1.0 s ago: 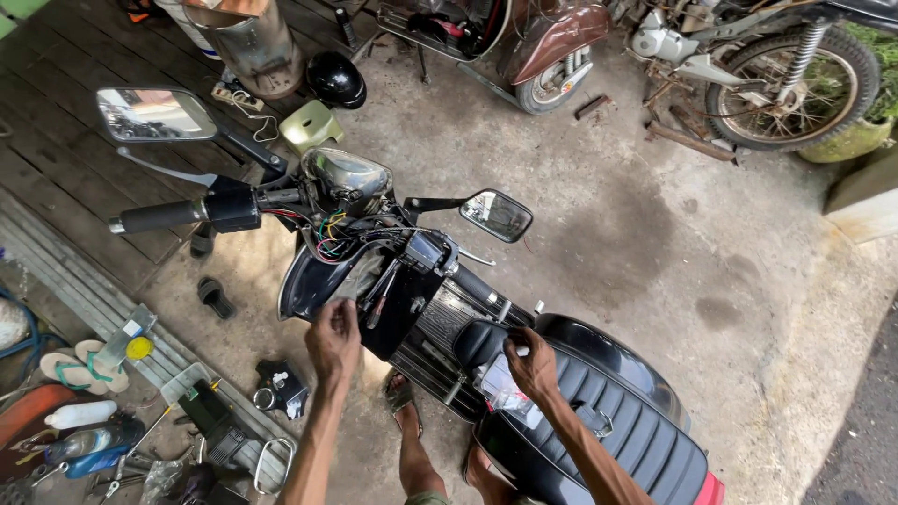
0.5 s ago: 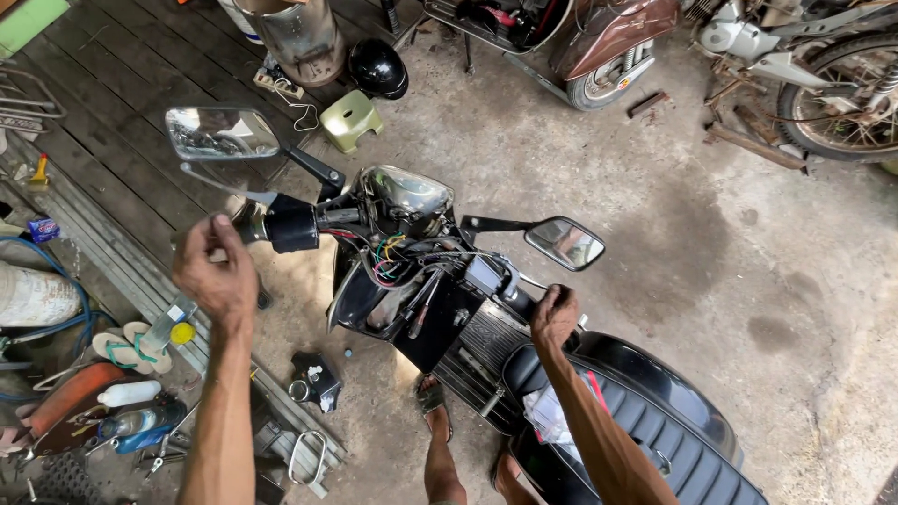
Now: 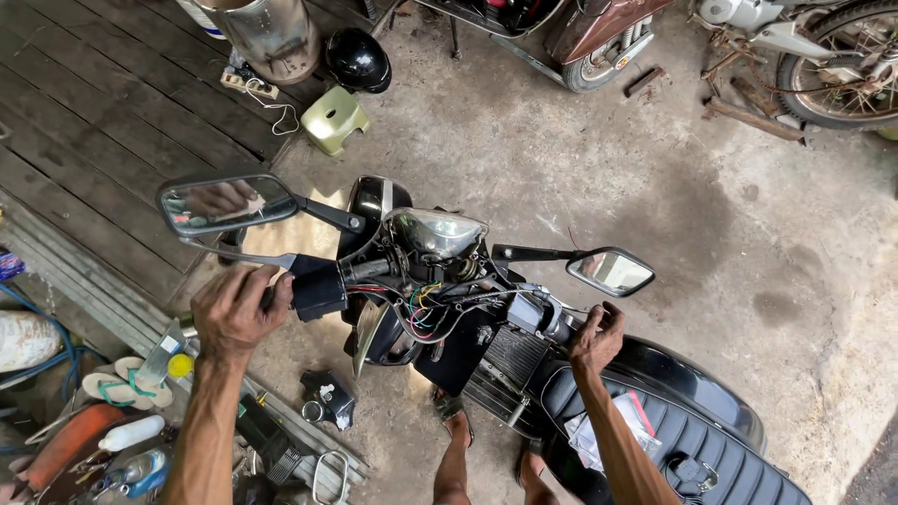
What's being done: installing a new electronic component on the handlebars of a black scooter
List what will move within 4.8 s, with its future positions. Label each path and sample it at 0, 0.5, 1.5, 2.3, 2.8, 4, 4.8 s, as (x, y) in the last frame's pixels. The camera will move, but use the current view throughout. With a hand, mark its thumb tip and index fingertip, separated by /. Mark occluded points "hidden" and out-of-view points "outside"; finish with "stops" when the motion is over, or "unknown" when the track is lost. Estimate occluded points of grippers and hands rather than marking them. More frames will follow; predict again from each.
small metal mounting bracket: hidden hidden (761, 464) (515, 255) (512, 250) (513, 251) (510, 259)
left hand: (287, 278)/(277, 272) (287, 272)/(274, 260) (382, 319)/(369, 322) (289, 264)/(274, 256) (284, 262)/(275, 260) (283, 258)/(275, 256) (279, 257)/(273, 253)
right hand: (601, 308)/(606, 306) (604, 311)/(604, 307) (768, 461)/(761, 467) (524, 255)/(505, 246) (513, 246)/(515, 247) (520, 256)/(513, 262) (515, 262)/(518, 283)

